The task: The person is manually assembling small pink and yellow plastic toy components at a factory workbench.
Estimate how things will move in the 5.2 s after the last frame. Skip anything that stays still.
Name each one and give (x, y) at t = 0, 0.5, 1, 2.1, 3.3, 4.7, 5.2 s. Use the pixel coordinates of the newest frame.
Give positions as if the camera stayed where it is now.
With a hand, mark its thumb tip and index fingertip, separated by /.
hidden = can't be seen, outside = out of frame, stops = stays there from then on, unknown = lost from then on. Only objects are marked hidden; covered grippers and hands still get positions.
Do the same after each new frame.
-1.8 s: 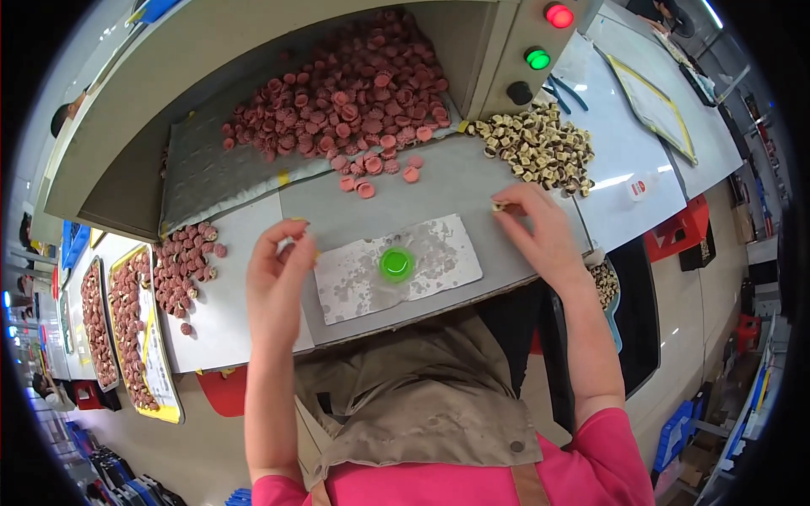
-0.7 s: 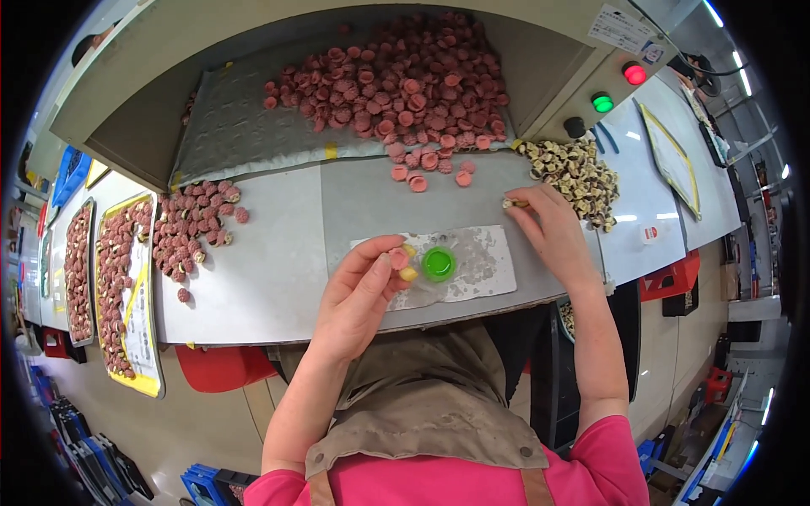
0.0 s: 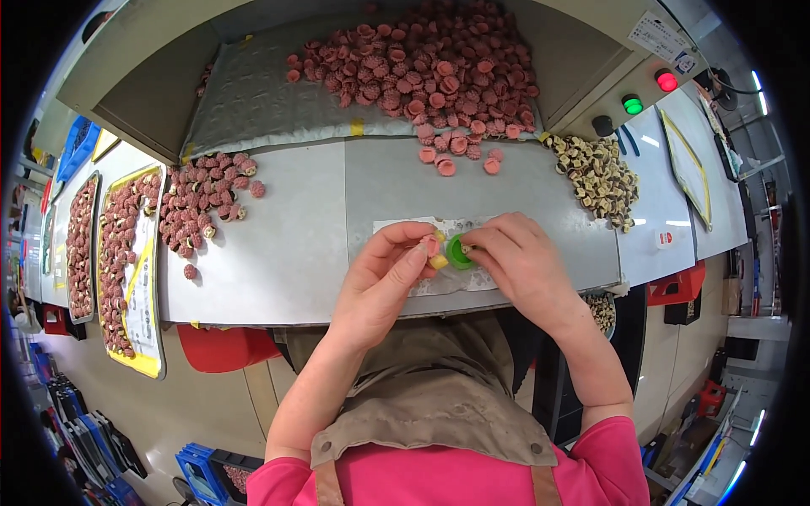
pink plastic cap: (430, 245) (437, 250) (431, 248) (444, 254) hidden hidden hidden
cream and brown toy piece: (466, 249) (470, 249) (443, 247) (455, 255) hidden hidden hidden
left hand: (417, 249)/(426, 228) (420, 250)/(434, 234) (421, 256)/(429, 236) (431, 264)/(430, 241) (469, 278)/(462, 227) (170, 258)/(162, 245) (258, 192)/(251, 168)
right hand: (479, 256)/(475, 240) (477, 263)/(475, 242) (452, 263)/(455, 243) (466, 268)/(469, 248) (461, 290)/(465, 258) (619, 240)/(625, 221) (597, 218)/(602, 199)

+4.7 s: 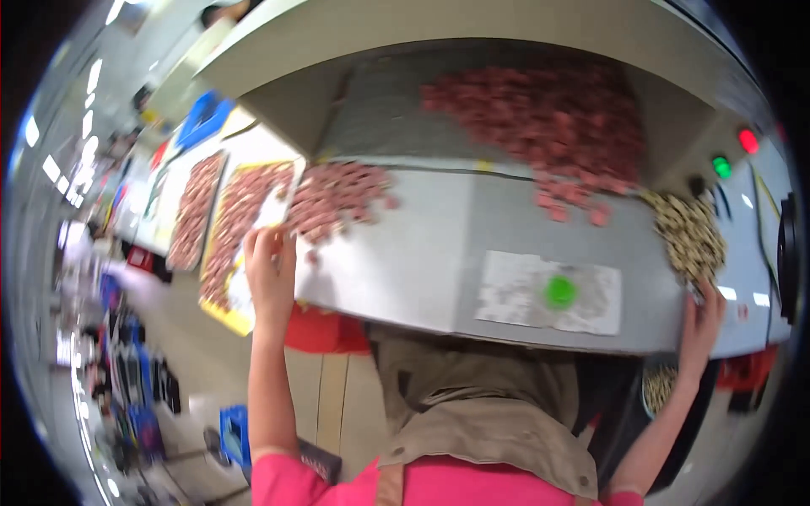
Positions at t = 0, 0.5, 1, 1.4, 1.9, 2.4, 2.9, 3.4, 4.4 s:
cream and brown toy piece: hidden hidden hidden (618, 260) (614, 254) (608, 257) (546, 283) (554, 283) (540, 276)
left hand: (286, 245)/(280, 233) (378, 206)/(374, 185) (507, 205)/(510, 191) (511, 261)/(514, 241) (501, 263)/(517, 244) (506, 266)/(519, 245) (501, 271)/(513, 251) (506, 269)/(521, 254) (522, 283)/(531, 264)
right hand: (691, 295)/(699, 276) (672, 271)/(678, 252) (674, 270)/(679, 254) (628, 271)/(628, 252) (620, 263)/(619, 248) (615, 270)/(613, 254) (558, 292)/(554, 276) (562, 295)/(562, 277) (539, 291)/(548, 274)

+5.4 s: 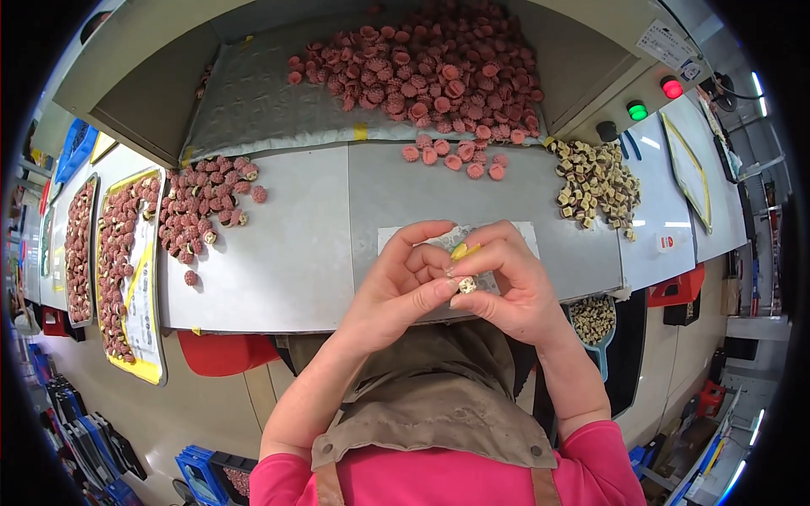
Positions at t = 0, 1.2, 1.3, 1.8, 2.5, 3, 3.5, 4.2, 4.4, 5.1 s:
pink plastic cap: (456, 285) (503, 293) (502, 294) hidden hidden hidden hidden hidden hidden hidden
cream and brown toy piece: (467, 286) (496, 293) (496, 295) hidden hidden hidden hidden hidden hidden hidden
cream and brown toy piece: hidden hidden hidden hidden (571, 221) (571, 226) (562, 224) (468, 252) (466, 252) (455, 259)
left hand: (450, 285)/(446, 223) (494, 281)/(493, 250) (492, 282)/(489, 249) (130, 260)/(127, 255) (504, 174)/(515, 161) (444, 197)/(446, 175) (416, 241)/(432, 223) (420, 254)/(435, 232) (417, 257)/(432, 234) (438, 265)/(446, 244)
right hand: (454, 311)/(458, 274) (506, 309)/(502, 278) (502, 312)/(497, 281) (585, 229)/(593, 208) (575, 230)/(580, 218) (574, 237)/(577, 220) (572, 230)/(569, 217) (486, 263)/(478, 247) (486, 263)/(478, 246) (469, 270)/(463, 248)

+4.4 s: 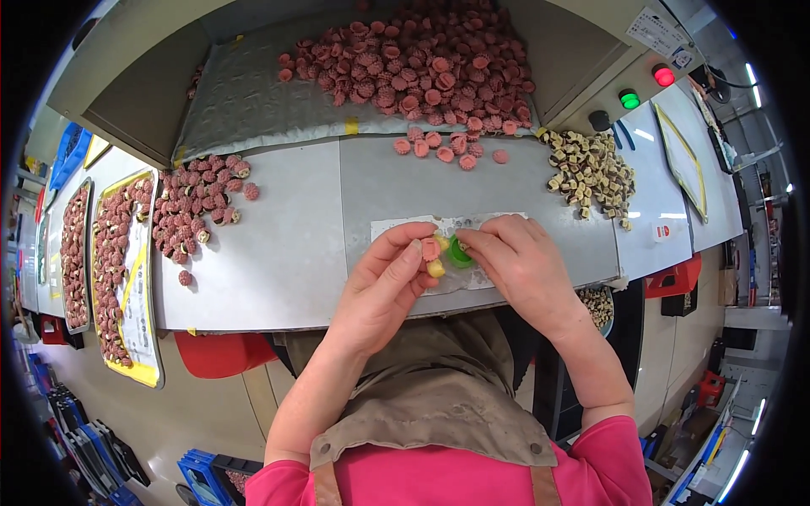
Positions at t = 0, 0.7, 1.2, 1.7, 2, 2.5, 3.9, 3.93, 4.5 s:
pink plastic cap: (430, 249) (440, 249) (454, 277) (451, 285) (459, 274) hidden hidden hidden hidden
cream and brown toy piece: (461, 244) (450, 251) (463, 279) (458, 285) (453, 274) (403, 268) hidden hidden hidden
left hand: (411, 249)/(425, 226) (433, 257)/(440, 235) (447, 277)/(438, 222) (454, 277)/(455, 232) (445, 263)/(451, 231) (378, 265)/(379, 236) (371, 199)/(368, 196) (363, 203)/(361, 199) (418, 226)/(432, 205)
right hand: (481, 254)/(473, 237) (464, 261)/(457, 239) (458, 295)/(461, 263) (461, 301)/(460, 269) (467, 290)/(466, 259) (488, 263)/(484, 240) (572, 243)/(579, 223) (572, 243)/(578, 222) (569, 234)/(569, 219)

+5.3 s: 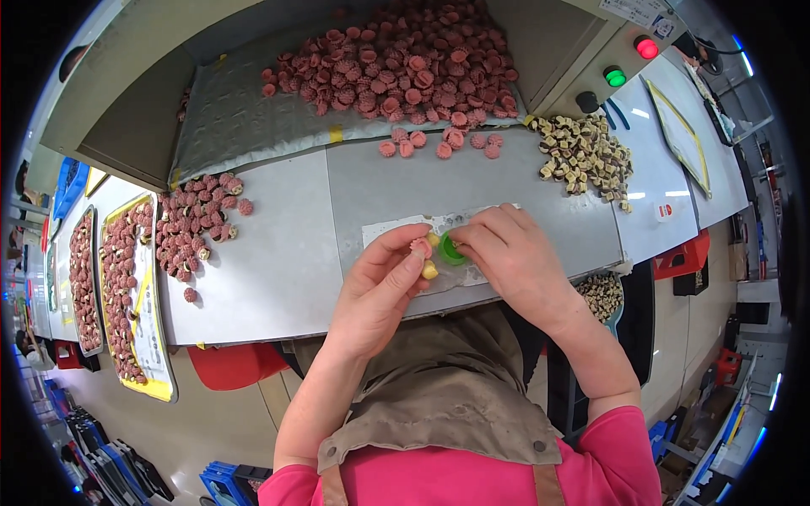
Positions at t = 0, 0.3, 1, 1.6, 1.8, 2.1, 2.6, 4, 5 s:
cream and brown toy piece: (456, 243) (456, 240) (431, 250) (444, 255) (445, 254) (454, 275) hidden hidden hidden
left hand: (414, 255)/(421, 227) (404, 251)/(412, 226) (410, 250)/(423, 230) (426, 264)/(429, 240) (425, 262)/(431, 237) (429, 262)/(420, 214) (443, 272)/(441, 223) (132, 285)/(126, 275) (396, 227)/(392, 202)
right hand: (472, 251)/(466, 238) (467, 249)/(464, 235) (447, 257)/(445, 239) (449, 266)/(454, 247) (451, 271)/(457, 245) (442, 297)/(444, 262) (441, 295)/(442, 266) (578, 192)/(586, 173) (561, 204)/(566, 189)

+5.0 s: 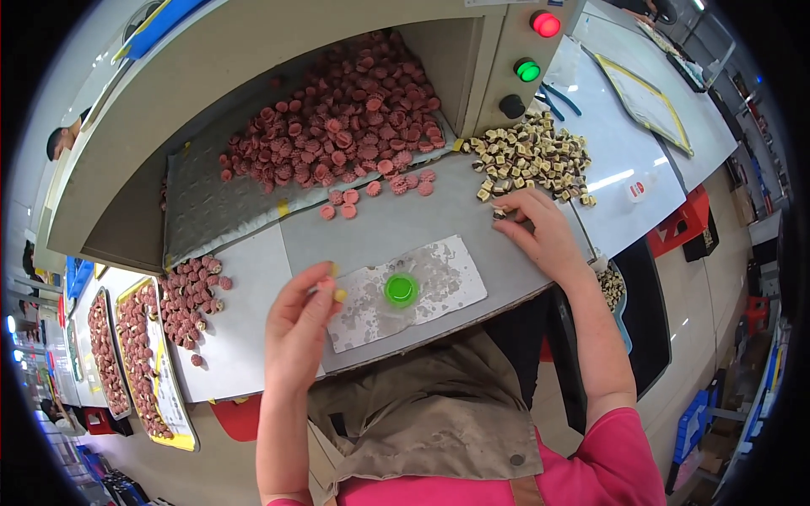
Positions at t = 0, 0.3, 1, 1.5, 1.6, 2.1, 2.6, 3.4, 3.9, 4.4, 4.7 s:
cream and brown toy piece: (499, 213) (497, 216) (478, 217) (468, 227) (469, 226) (444, 248) (390, 291) (390, 290) (374, 296) (356, 308) (362, 303)
left hand: (326, 291)/(325, 268) (341, 308)/(346, 284) (344, 305)/(353, 280) (332, 304)/(346, 281) (332, 304)/(347, 282) (336, 309)/(348, 286) (331, 309)/(344, 287) (335, 309)/(344, 287) (337, 308)/(350, 288) (343, 312)/(356, 292) (349, 315)/(351, 286)
right hand: (501, 225)/(503, 209) (497, 228)/(501, 210) (474, 229)/(483, 209) (480, 230)/(474, 218) (482, 231)/(474, 219) (456, 251)/(448, 239) (410, 295)/(392, 285) (404, 295)/(395, 284) (383, 302)/(375, 285) (368, 314)/(354, 299) (370, 315)/(359, 299)

